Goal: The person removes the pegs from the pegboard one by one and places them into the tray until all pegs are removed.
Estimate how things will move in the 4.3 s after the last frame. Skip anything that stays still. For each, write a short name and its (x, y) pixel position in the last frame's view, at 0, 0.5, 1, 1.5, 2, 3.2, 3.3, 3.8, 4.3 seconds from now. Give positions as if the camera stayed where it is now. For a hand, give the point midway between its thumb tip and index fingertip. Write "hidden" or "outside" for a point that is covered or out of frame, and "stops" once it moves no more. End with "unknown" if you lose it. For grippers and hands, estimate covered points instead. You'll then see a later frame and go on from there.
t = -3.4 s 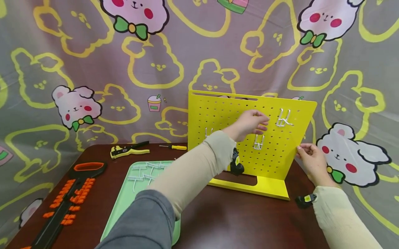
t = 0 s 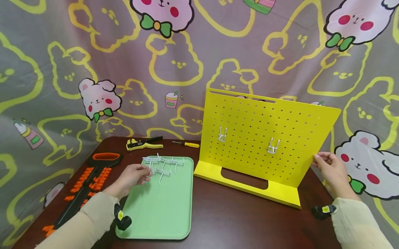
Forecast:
white metal peg hook: (151, 160) (170, 166) (173, 167) (173, 169) (175, 168) hidden hidden hidden hidden
left hand: (152, 172) (169, 178) (173, 177) (173, 178) (176, 174) (215, 136) (217, 136) (220, 138) (222, 138)

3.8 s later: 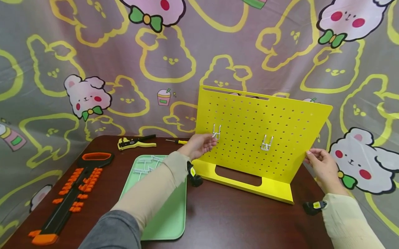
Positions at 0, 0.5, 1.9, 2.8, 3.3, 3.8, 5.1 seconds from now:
white metal peg hook: (216, 134) (216, 134) (155, 147) (139, 173) (141, 180) (142, 183) hidden
left hand: (214, 136) (216, 136) (158, 155) (136, 186) (137, 191) (139, 190) (196, 149)

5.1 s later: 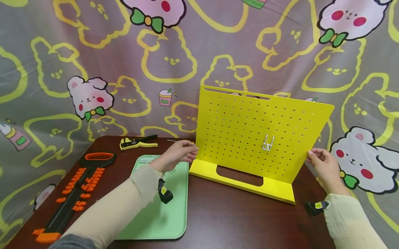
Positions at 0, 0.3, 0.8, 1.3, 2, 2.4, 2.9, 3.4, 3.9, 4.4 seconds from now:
white metal peg hook: (267, 145) (267, 145) (267, 145) (267, 145) (267, 144) (270, 144) (257, 142) (209, 144) (169, 147) (161, 165)
left hand: (197, 149) (214, 139) (243, 141) (267, 147) (271, 149) (272, 151) (258, 151) (208, 151) (170, 155) (161, 170)

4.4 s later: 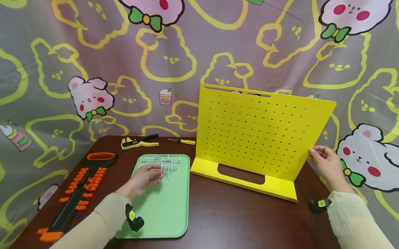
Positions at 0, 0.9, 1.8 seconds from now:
white metal peg hook: (162, 164) (161, 173) (162, 178)
left hand: (162, 169) (161, 183) (156, 188)

